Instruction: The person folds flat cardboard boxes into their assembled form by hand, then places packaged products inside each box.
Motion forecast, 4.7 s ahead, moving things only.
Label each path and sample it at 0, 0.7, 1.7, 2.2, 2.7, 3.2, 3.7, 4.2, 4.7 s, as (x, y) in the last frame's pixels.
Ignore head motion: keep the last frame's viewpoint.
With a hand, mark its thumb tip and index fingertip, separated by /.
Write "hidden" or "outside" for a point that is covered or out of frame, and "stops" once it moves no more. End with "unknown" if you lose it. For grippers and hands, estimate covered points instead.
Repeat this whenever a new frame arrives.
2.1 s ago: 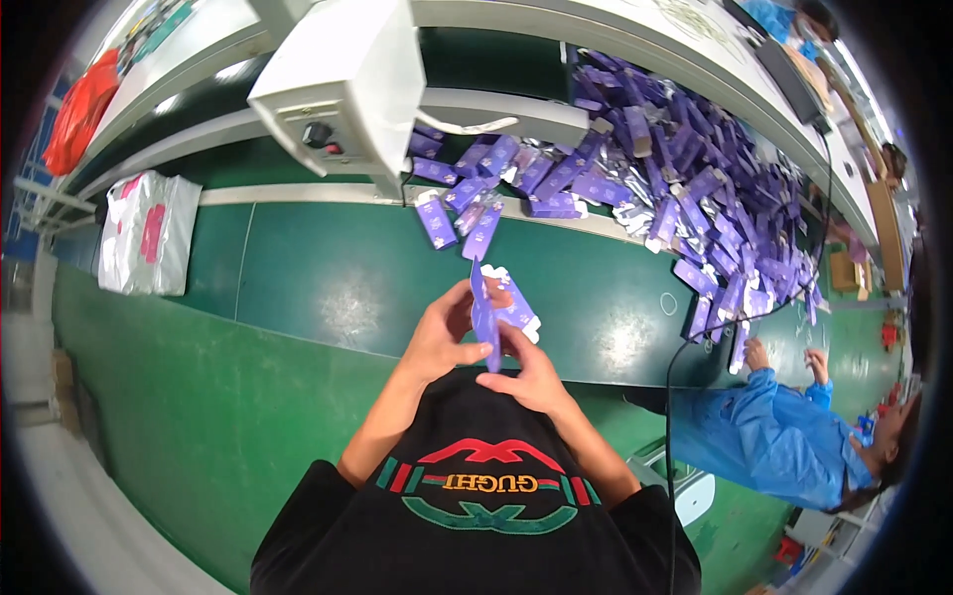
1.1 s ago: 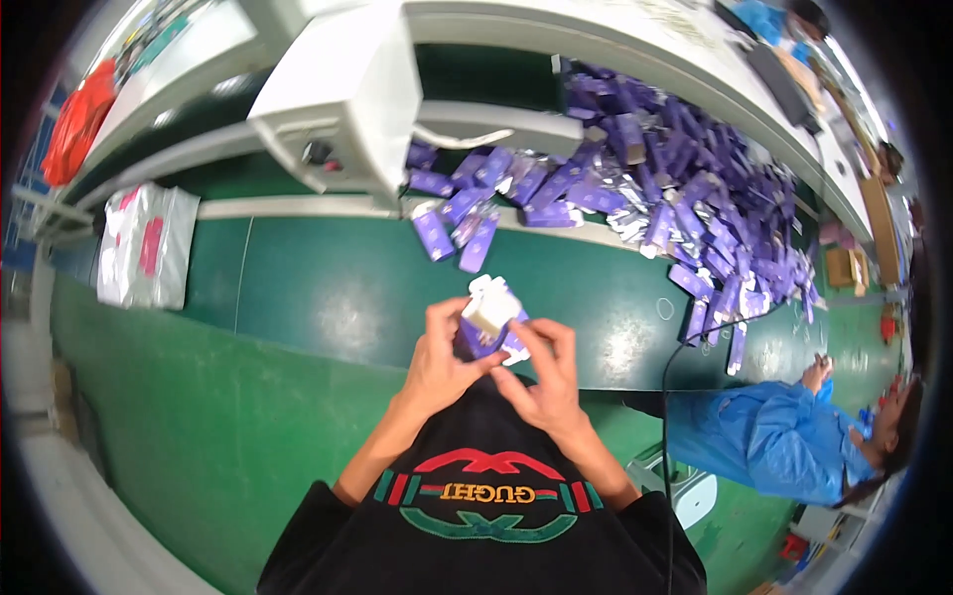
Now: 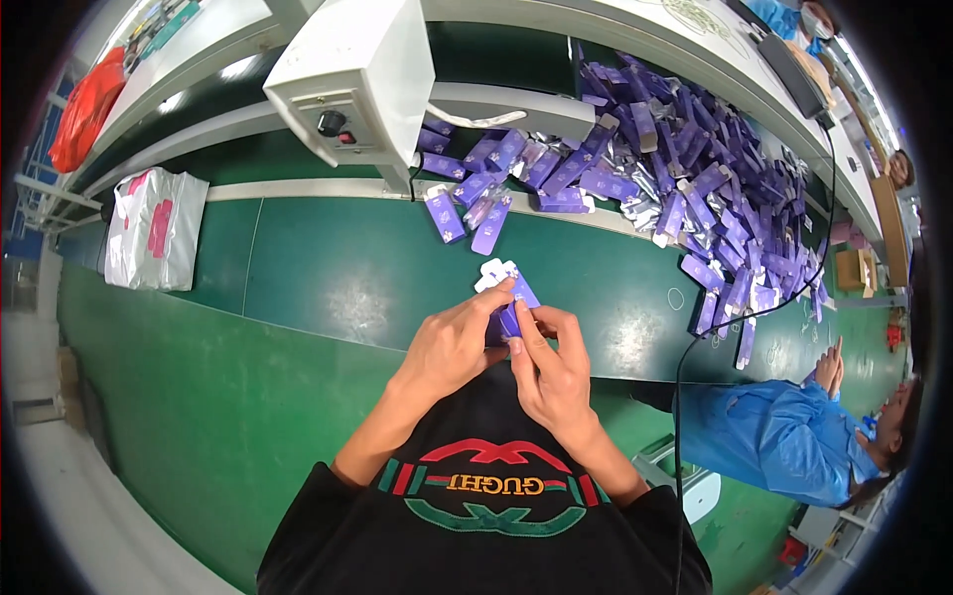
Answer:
purple cardboard box: (505, 320) (503, 376) hidden hidden hidden hidden hidden hidden hidden
purple cardboard box: (515, 289) (515, 289) (510, 301) (512, 297) (479, 296) (486, 300) (477, 310) (495, 315) (501, 317)
left hand: (507, 342)/(506, 295) (519, 359)/(524, 324) (485, 358)/(481, 327) (499, 333)/(471, 298) (484, 288)/(484, 269) (501, 312)/(478, 267) (479, 323)/(462, 294) (498, 330)/(492, 290) (508, 318)/(504, 279)
right hand: (514, 337)/(517, 306) (533, 342)/(544, 332) (509, 334)/(543, 308) (535, 323)/(568, 293) (501, 353)/(508, 338) (477, 354)/(485, 326) (483, 336)/(481, 305) (520, 312)/(511, 285) (517, 307)/(514, 283)

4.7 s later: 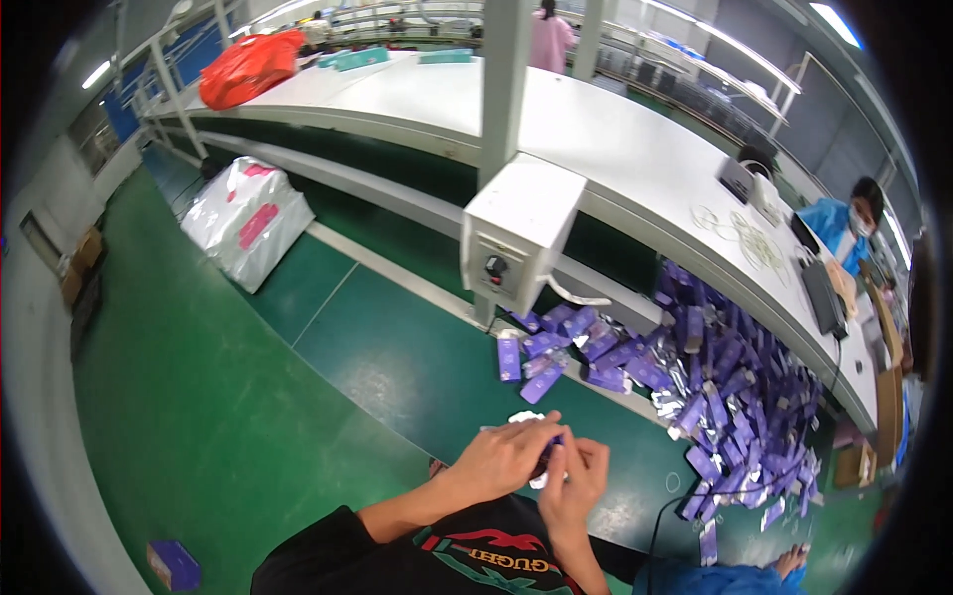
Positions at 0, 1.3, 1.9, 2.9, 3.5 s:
purple cardboard box: (564, 441) (564, 441) (540, 449) (525, 428) (535, 422)
left hand: (550, 454)/(561, 424) (524, 453)/(522, 421) (504, 468)/(504, 446) (529, 450)/(523, 407) (521, 445)/(528, 419)
right hand: (560, 448)/(564, 429) (552, 452)/(545, 456) (543, 461)/(567, 456) (508, 460)/(529, 432) (529, 464)/(537, 429)

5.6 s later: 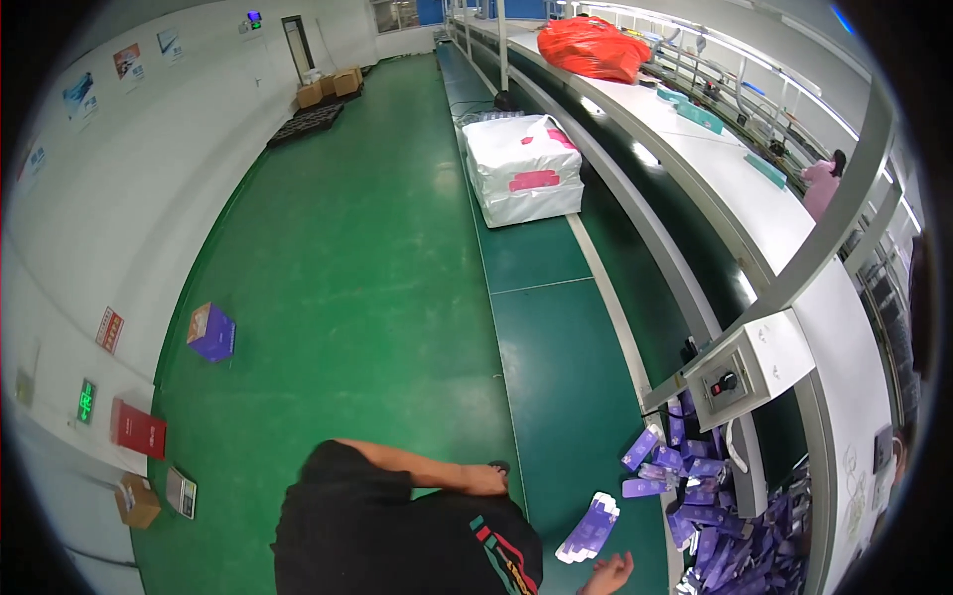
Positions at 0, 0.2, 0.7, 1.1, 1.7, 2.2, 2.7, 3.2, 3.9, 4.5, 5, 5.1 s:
purple cardboard box: (590, 528) (590, 528) (590, 528) (590, 528) (590, 522) (596, 524) (607, 526) (592, 521) (628, 563) (641, 544) (628, 521) (624, 522)
black smartphone: hidden hidden (465, 505) (436, 496) hidden hidden hidden hidden hidden hidden hidden hidden
left hand: (491, 493)/(496, 486) (471, 510)/(472, 496) (466, 517)/(460, 495) (429, 513)/(426, 465) (456, 494)/(445, 467) (557, 521)/(571, 505) (599, 531)/(626, 513) (579, 526)/(611, 508) (613, 558)/(641, 536) (610, 557)/(647, 514) (596, 535)/(631, 494) (592, 534)/(626, 499)
right hand: (615, 558)/(624, 553) (610, 562)/(621, 556) (627, 576)/(639, 571) (610, 569)/(626, 566) (561, 542)/(599, 551) (562, 542)/(579, 546) (563, 532)/(588, 533) (551, 516)/(572, 519) (606, 562)/(645, 569) (587, 551)/(636, 552) (588, 543)/(628, 532) (588, 541)/(625, 529)

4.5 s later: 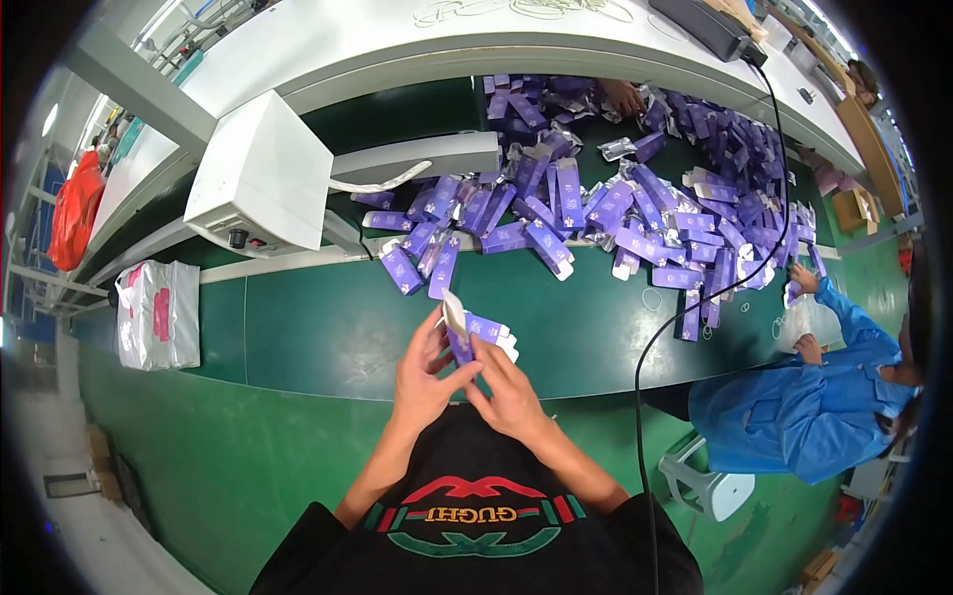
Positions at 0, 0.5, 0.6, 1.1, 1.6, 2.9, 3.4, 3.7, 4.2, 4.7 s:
purple cardboard box: (459, 333) (429, 355) (431, 361) (430, 360) (429, 366) hidden hidden hidden hidden hidden
purple cardboard box: (488, 332) (488, 332) (488, 332) (488, 332) (488, 332) (484, 328) (443, 360) (437, 365) (420, 328) (427, 356)
left hand: (476, 363)/(440, 306) (439, 376)/(401, 329) (437, 380)/(406, 335) (421, 377)/(403, 345) (421, 381)/(392, 340) (433, 398)/(427, 373) (440, 379)/(433, 330) (448, 371)/(439, 340) (443, 348)/(396, 301) (438, 374)/(426, 334)
right hand: (464, 383)/(477, 334) (443, 389)/(435, 348) (441, 388)/(430, 350) (446, 339)/(430, 326) (426, 374)/(416, 350) (498, 353)/(512, 316) (467, 397)/(473, 351) (451, 406)/(461, 361) (452, 392)/(458, 343) (443, 373)/(441, 344)

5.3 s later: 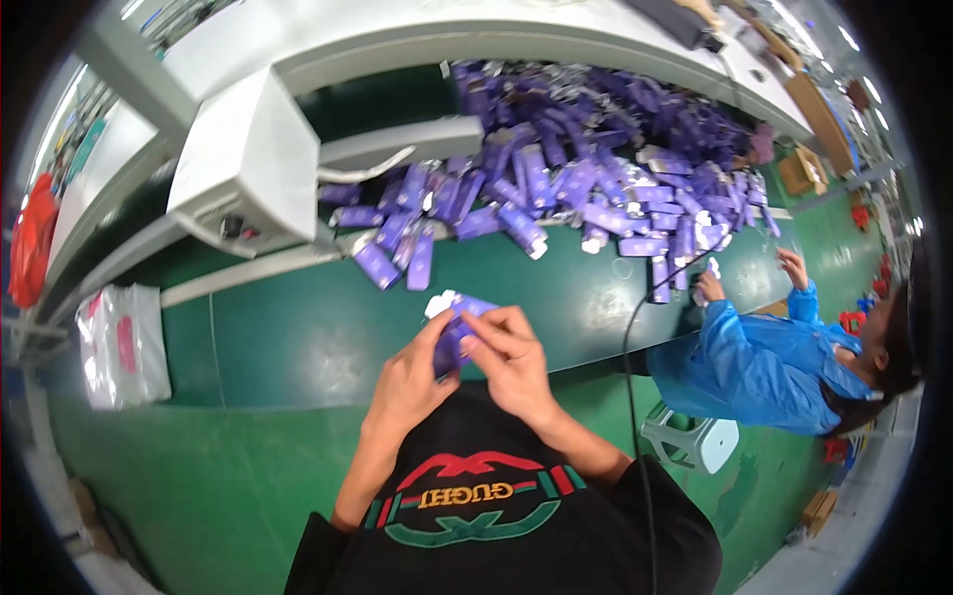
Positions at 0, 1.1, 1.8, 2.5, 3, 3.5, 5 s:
purple cardboard box: (453, 344) (504, 268) hidden hidden hidden hidden hidden
purple cardboard box: (469, 308) (469, 308) (462, 316) (444, 326) (447, 316) (469, 332) hidden
left hand: (451, 370)/(441, 313) (439, 360)/(425, 330) (436, 344)/(411, 331) (457, 341)/(419, 299) (468, 338)/(437, 294) (469, 355)/(461, 316) (453, 362)/(443, 334)
right hand: (468, 344)/(465, 315) (505, 284)/(501, 282) (471, 342)/(481, 339) (447, 366)/(459, 331) (460, 355)/(465, 307) (496, 318)/(478, 302) (503, 289)/(525, 263)

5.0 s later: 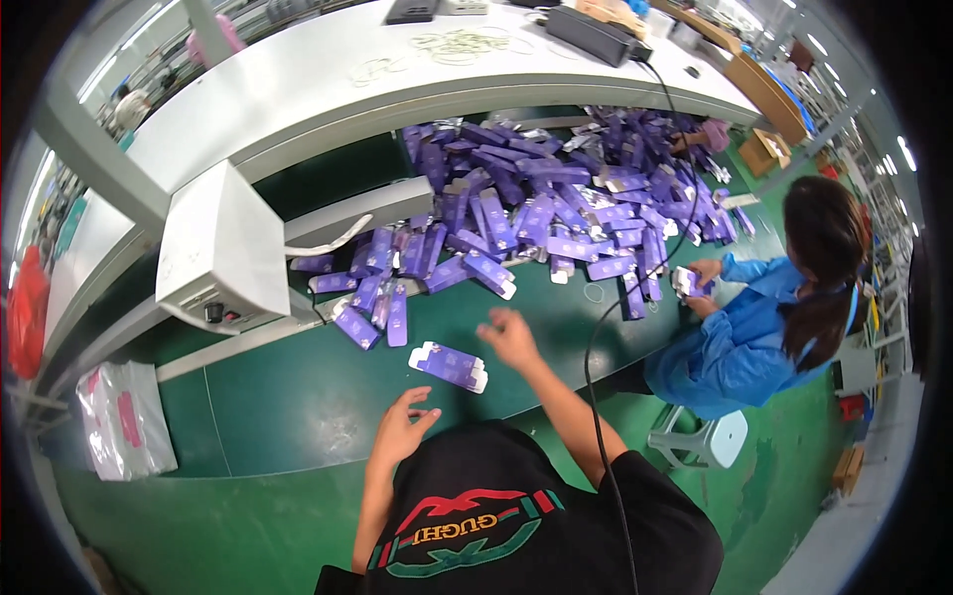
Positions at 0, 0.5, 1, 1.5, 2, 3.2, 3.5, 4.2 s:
purple cardboard box: (448, 366) (438, 364) (409, 385) (408, 374) (350, 379) (379, 394) (376, 407) (369, 426)
left hand: (438, 412)/(425, 387) (444, 417)/(431, 396) (422, 390)/(399, 362) (430, 374)/(392, 341) (421, 374)/(374, 340) (442, 418)/(399, 372) (431, 432)/(416, 392) (428, 438)/(416, 398)
right hand: (478, 333)/(495, 305) (472, 381)/(484, 361) (438, 433)/(442, 401) (434, 415)/(451, 386) (440, 415)/(443, 367) (435, 417)/(433, 374) (459, 389)/(456, 367) (445, 409)/(431, 393)

